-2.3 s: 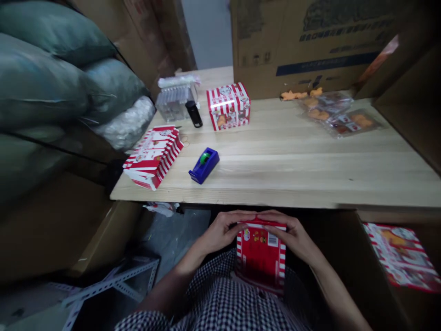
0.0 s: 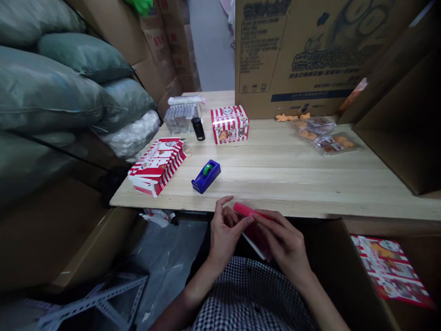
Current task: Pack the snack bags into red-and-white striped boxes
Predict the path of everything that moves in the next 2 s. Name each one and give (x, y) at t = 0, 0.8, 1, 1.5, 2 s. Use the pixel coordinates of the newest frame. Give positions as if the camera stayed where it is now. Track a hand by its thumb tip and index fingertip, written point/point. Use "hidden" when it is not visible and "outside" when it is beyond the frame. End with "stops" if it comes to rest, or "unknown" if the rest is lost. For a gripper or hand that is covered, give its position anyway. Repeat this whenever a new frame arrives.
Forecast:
flat red-and-white striped box: (252, 228) (257, 209) (249, 200) (246, 190) (248, 185)
clear snack bag: (336, 143) (336, 143) (336, 143) (336, 143) (323, 151)
left hand: (249, 217)/(232, 198) (249, 206)/(253, 192) (241, 194)/(243, 194) (236, 179)/(235, 171) (234, 186)/(239, 175)
right hand: (264, 228)/(254, 217) (280, 189)/(280, 187) (273, 184)/(271, 187) (300, 157)/(304, 154) (302, 164)/(306, 160)

